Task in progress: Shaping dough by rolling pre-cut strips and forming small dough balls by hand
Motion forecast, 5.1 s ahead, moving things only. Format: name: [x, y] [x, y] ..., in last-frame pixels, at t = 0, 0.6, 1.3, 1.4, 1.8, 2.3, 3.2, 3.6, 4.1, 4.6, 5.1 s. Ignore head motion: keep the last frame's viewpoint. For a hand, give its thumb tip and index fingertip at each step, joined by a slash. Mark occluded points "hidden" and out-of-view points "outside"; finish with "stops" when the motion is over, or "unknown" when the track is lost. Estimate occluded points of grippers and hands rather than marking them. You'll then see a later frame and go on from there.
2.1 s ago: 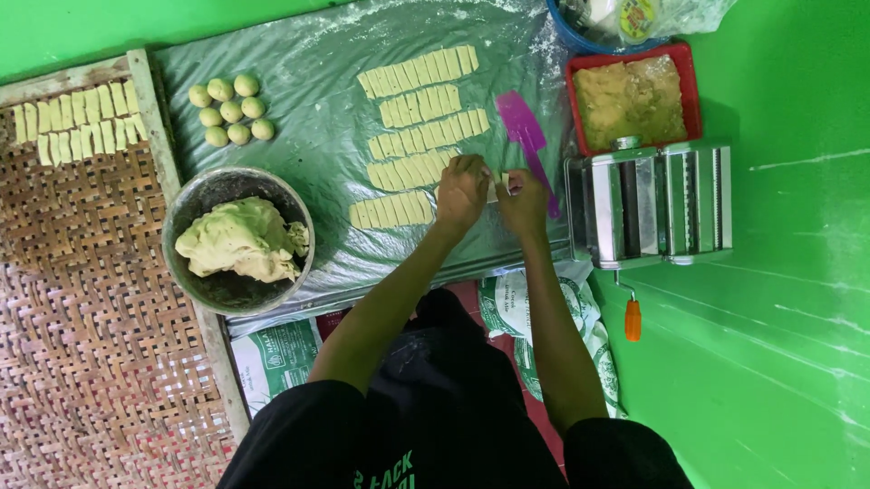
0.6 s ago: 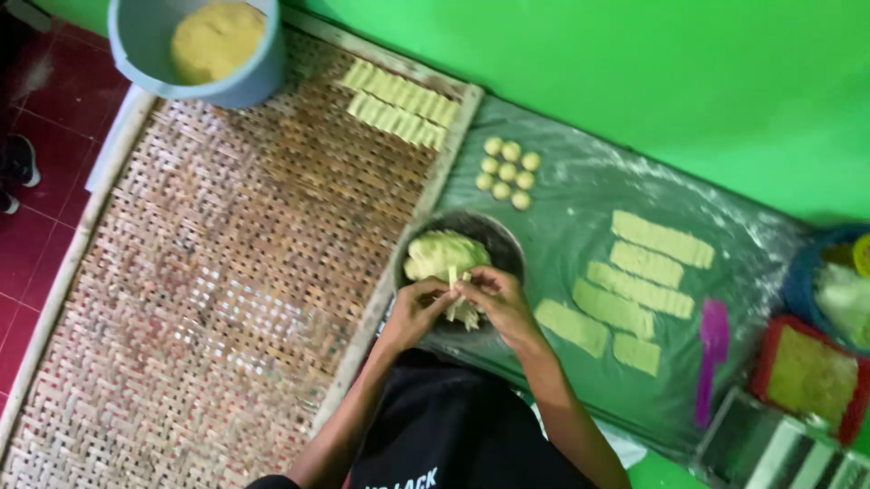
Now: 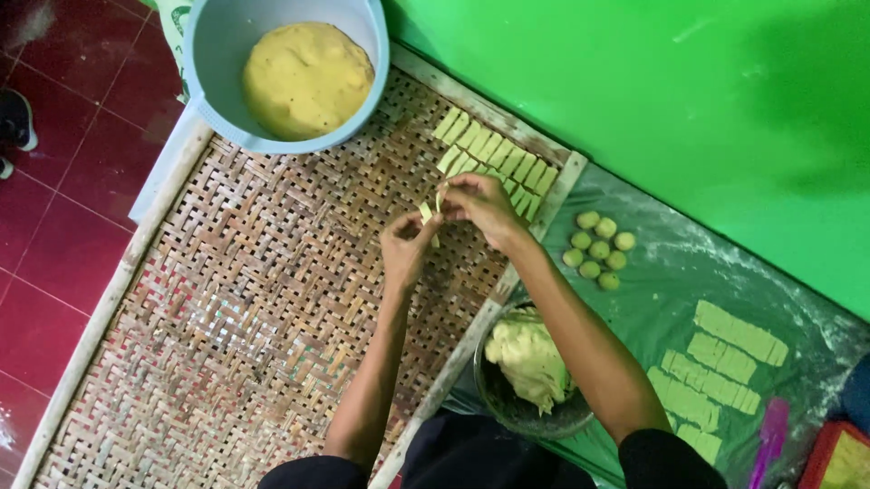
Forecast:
pale yellow dough strip: [439, 202] [430, 154] hidden hidden hidden hidden hidden hidden hidden hidden hidden
pale yellow dough strip: [426, 213] [402, 162] [407, 155] [409, 155] [414, 163] [414, 166] [420, 152] stops
left hand: [441, 220]/[433, 221] [425, 164]/[410, 167] [428, 162]/[415, 164] [429, 163]/[414, 163] [431, 170]/[422, 172] [428, 173]/[422, 176] [416, 167]/[419, 169] [412, 162]/[410, 166] [421, 166]/[412, 176] [417, 165]/[412, 162] [407, 164]/[404, 152]
right hand: [440, 192]/[440, 185] [440, 138]/[438, 133] [432, 138]/[426, 135] [430, 141]/[424, 137] [441, 146]/[436, 138] [443, 152]/[443, 146] [419, 139]/[421, 131] [430, 144]/[427, 136] [435, 144]/[430, 133] [477, 116]/[476, 107] [490, 147]/[485, 138]

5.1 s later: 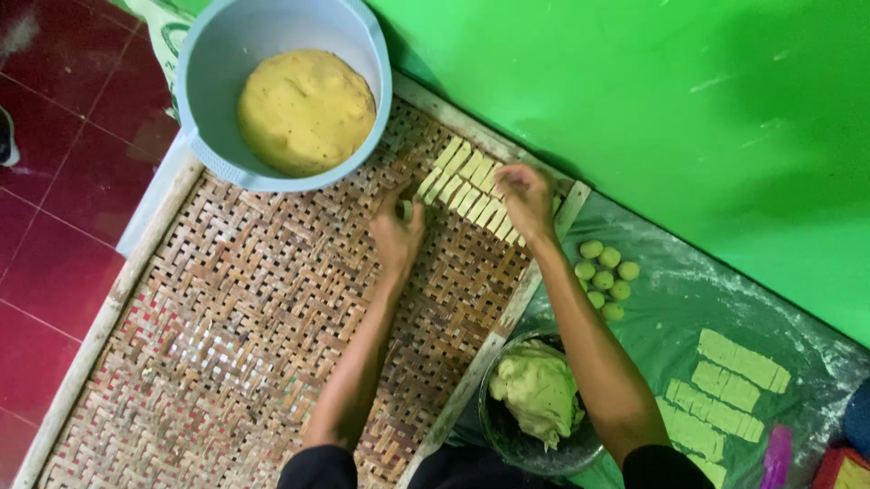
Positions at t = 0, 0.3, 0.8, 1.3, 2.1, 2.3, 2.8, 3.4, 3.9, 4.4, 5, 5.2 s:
pale yellow dough strip: hidden hidden hidden hidden hidden hidden hidden hidden hidden hidden [680, 488] [607, 422]
left hand: [415, 199]/[412, 187] [445, 231]/[439, 178] [448, 162]/[438, 157] [435, 152]/[428, 146] [461, 244]/[466, 237] [527, 312]/[541, 302] [659, 458]/[667, 455] outside [692, 488]/[707, 478] outside [679, 481]/[689, 477] [606, 427]/[615, 413]
right hand: [498, 182]/[494, 173] [444, 215]/[439, 202] [451, 150]/[449, 143] [450, 138]/[448, 133] [557, 213]/[559, 203] [646, 308]/[647, 299] [723, 463]/[716, 455] [698, 473]/[705, 466] [688, 471]/[688, 461] outside outside [682, 471]/[692, 456]

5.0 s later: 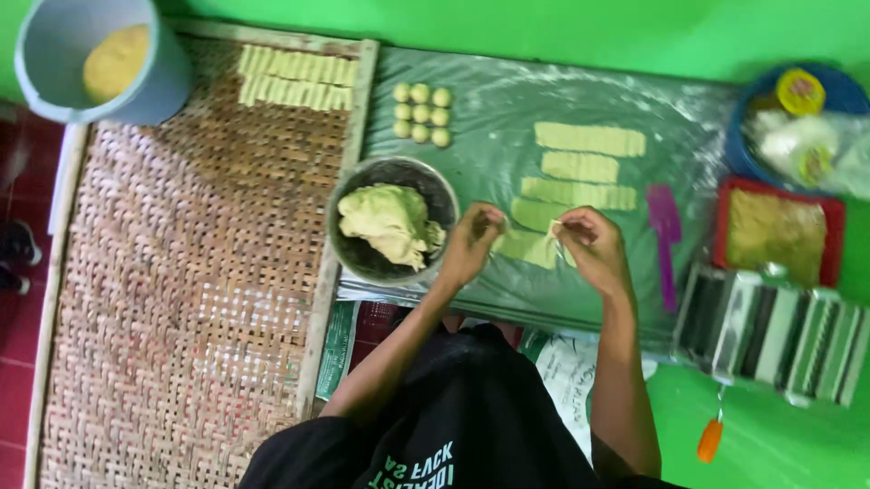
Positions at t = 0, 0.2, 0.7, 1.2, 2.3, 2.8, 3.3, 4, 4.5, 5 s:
pale yellow dough strip: [553, 230] [435, 187] [227, 98] [214, 58] [226, 58] [224, 58] hidden hidden hidden hidden
pale yellow dough strip: [500, 231] [386, 184] hidden hidden hidden hidden [221, 69] [226, 66] [217, 57] [217, 57]
left hand: [497, 225]/[501, 216] [391, 189]/[390, 173] [269, 135]/[270, 134] [237, 84]/[245, 88] [246, 84]/[247, 94] [220, 69]/[229, 85] [217, 58]/[224, 80] [217, 69]/[213, 69] [237, 94]/[234, 95] [427, 199]/[432, 190]
right hand: [554, 233]/[559, 222] [450, 192]/[456, 177] [267, 108]/[272, 104] [257, 70]/[255, 63] [261, 65]/[259, 61] [260, 60]/[258, 54] [246, 77]/[244, 74] [248, 69]/[247, 64] [280, 70]/[277, 60] [510, 186]/[513, 179]

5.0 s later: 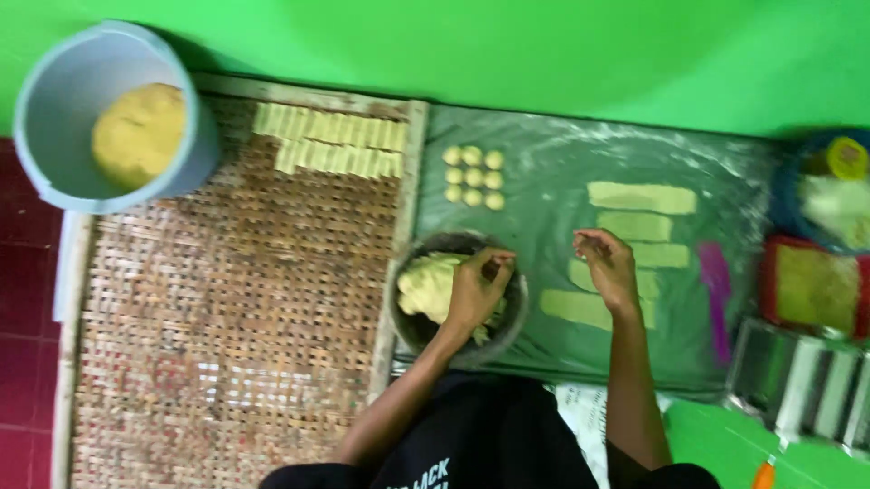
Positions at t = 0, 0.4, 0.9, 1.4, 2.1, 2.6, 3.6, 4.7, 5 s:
pale yellow dough strip: hidden hidden hidden [622, 299] [637, 312] [644, 321] [314, 168] [251, 125] [246, 134]
pale yellow dough strip: hidden hidden hidden hidden hidden [639, 303] [264, 164] [247, 121] [241, 120]
left hand: [508, 269]/[514, 260] [583, 320]/[588, 306] [606, 312]/[612, 302] [620, 319]/[626, 304] [623, 310]/[622, 304] [634, 311]/[639, 303] [264, 169]/[260, 165] [237, 116]/[243, 116] [238, 119]/[235, 111]
right hand: [577, 244]/[578, 235] [639, 299]/[648, 290] [622, 298]/[631, 288] [618, 300]/[623, 293] [618, 308]/[623, 302] [642, 310]/[642, 303] [313, 167]/[313, 158] [265, 115]/[257, 105] [293, 113]/[285, 101]

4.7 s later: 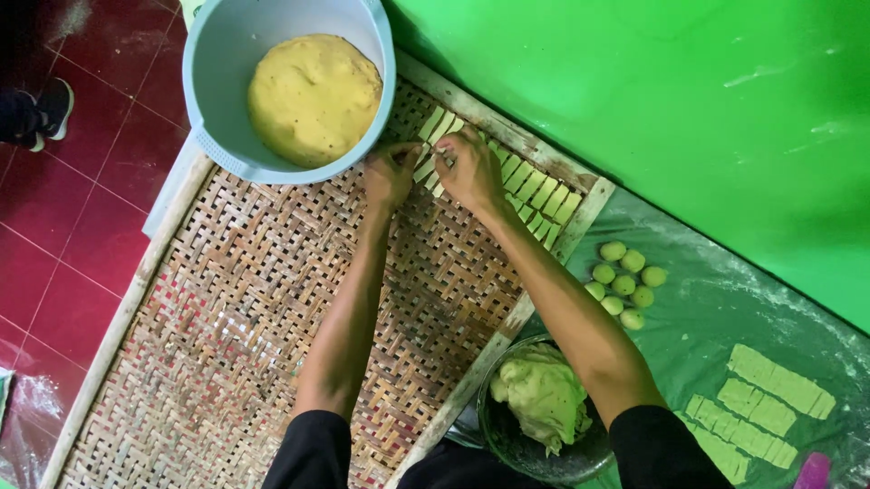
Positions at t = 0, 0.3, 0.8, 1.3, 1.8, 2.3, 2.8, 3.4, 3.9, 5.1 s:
pale yellow dough strip: [701, 482] [701, 482] [701, 482] [701, 482] [692, 476] [695, 480] [677, 474] [521, 300] [516, 286] hidden
pale yellow dough strip: hidden hidden hidden hidden hidden hidden [652, 478] [494, 293] hidden [514, 269]
left hand: [417, 150]/[418, 146] [417, 155]/[416, 143] [436, 201]/[437, 193] outside outside outside outside/[661, 473] [501, 289]/[499, 280] [512, 283]/[517, 277] [512, 274]/[510, 254]
right hand: [442, 160]/[441, 147] [478, 181]/[479, 168] [668, 348]/[668, 337] outside/[719, 487] [688, 487]/[699, 477] outside/[697, 485] outside/[685, 485] [523, 306]/[527, 297] [525, 286]/[529, 278] [522, 276]/[524, 269]

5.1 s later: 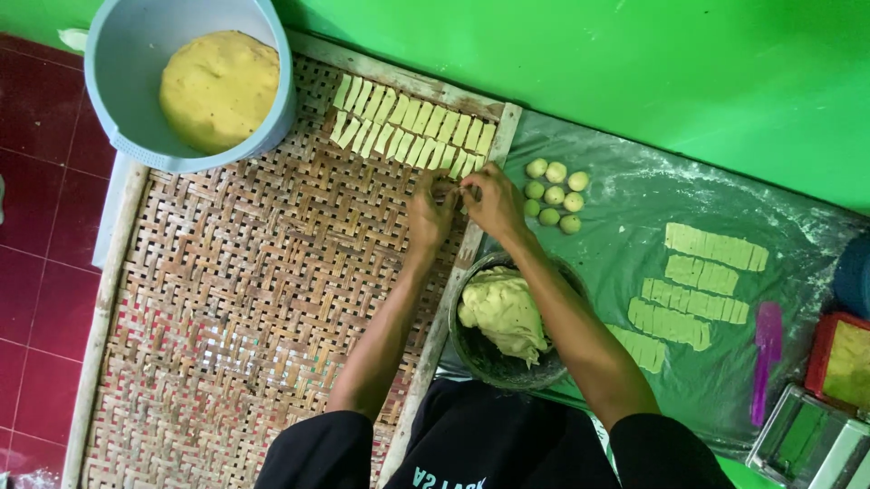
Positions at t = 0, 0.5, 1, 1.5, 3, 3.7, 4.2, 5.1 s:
pale yellow dough strip: hidden hidden hidden hidden [694, 377] [577, 335] [438, 202] [429, 193]
left hand: [456, 192]/[449, 174] [455, 198]/[447, 187] [452, 199]/[451, 189] [542, 289]/[557, 280] [683, 350]/[683, 346] [556, 336]/[563, 343] [429, 227]/[427, 223] [425, 218]/[425, 214]
right hand: [465, 192]/[465, 185] [459, 188]/[464, 183] [477, 178]/[479, 170] [656, 303]/[655, 299] [696, 377]/[699, 374] [584, 328]/[585, 311] [444, 195]/[445, 187] [438, 184]/[438, 178]

